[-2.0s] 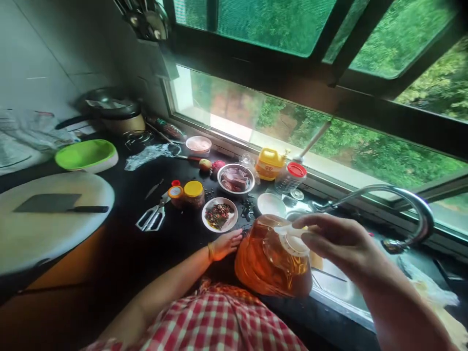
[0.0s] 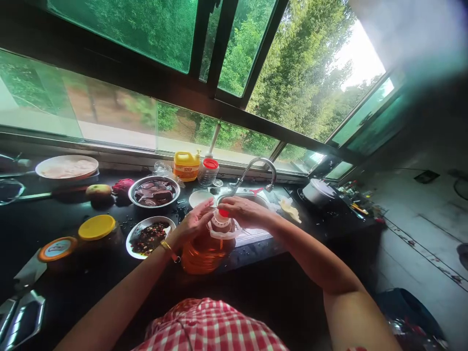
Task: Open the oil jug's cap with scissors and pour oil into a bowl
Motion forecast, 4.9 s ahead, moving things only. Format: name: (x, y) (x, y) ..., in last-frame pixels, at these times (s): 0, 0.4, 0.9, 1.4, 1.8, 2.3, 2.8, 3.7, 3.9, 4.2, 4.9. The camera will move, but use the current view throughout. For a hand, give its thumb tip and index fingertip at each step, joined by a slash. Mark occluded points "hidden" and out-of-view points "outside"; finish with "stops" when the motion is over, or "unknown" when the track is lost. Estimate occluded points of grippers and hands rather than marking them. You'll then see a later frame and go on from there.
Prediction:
large jug full of amber oil: (208, 246) (200, 249) (197, 247) (197, 243) (194, 240) stops
red cap of the full oil jug: (224, 211) (215, 211) (214, 205) (209, 209) (208, 208) (207, 207) (208, 207) stops
left hand: (215, 214)/(217, 201) (209, 222)/(213, 209) (209, 226)/(212, 211) stops
right hand: (230, 216)/(218, 214) (224, 217)/(220, 212) (227, 210)/(219, 206) (225, 214)/(220, 214) (226, 214)/(217, 213) (223, 214)/(217, 211) (221, 214)/(219, 214) (223, 214)/(221, 214) (225, 214)/(221, 215) (224, 215)/(221, 214) (218, 212)/(223, 208)

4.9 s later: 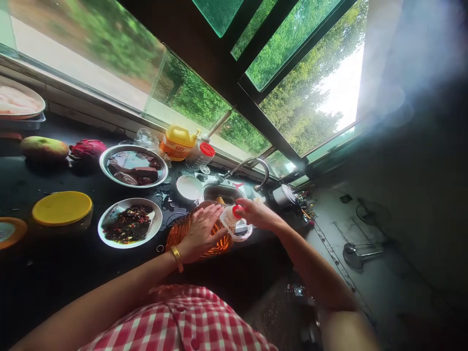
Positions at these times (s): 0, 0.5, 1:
right hand: (234, 212)/(234, 207) (234, 208)/(241, 215) (233, 210)/(237, 209)

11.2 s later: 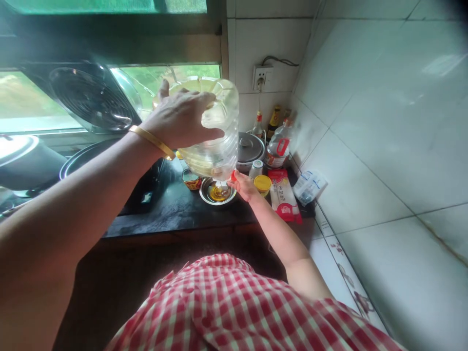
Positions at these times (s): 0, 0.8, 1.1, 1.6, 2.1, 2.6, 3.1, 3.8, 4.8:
nearly empty clear plastic oil jug: (208, 132) (231, 153) (234, 151) (237, 151) (240, 149) (239, 147) (221, 146) (222, 147) (236, 140)
red cap of the nearly empty jug: (233, 177) (240, 188) (239, 187) (241, 186) (243, 183) (243, 182) (241, 178) stops
left hand: (223, 130)/(213, 103) (253, 151)/(248, 138) (254, 150)/(250, 135) (264, 146)/(264, 130) (268, 133)/(277, 124) (267, 135)/(279, 115) (242, 140)/(238, 120) (229, 135)/(205, 118) (231, 148)/(218, 129)
right hand: (234, 169)/(232, 174) (243, 180)/(239, 185) (243, 180)/(238, 184) (245, 178)/(239, 183) (247, 175)/(241, 182) (248, 176)/(241, 181) (247, 170)/(242, 178) (244, 169)/(239, 178) (242, 169)/(239, 174)

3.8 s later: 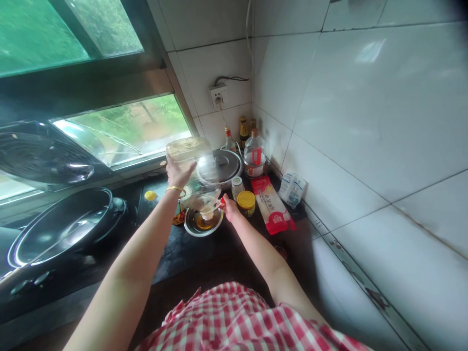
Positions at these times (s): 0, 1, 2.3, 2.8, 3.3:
nearly empty clear plastic oil jug: (195, 176) (207, 166) (210, 166) (207, 167) (198, 169)
left hand: (197, 164)/(168, 153) (203, 176)/(185, 159) (206, 178)/(188, 162) (192, 173)/(186, 165) (165, 174)/(181, 175)

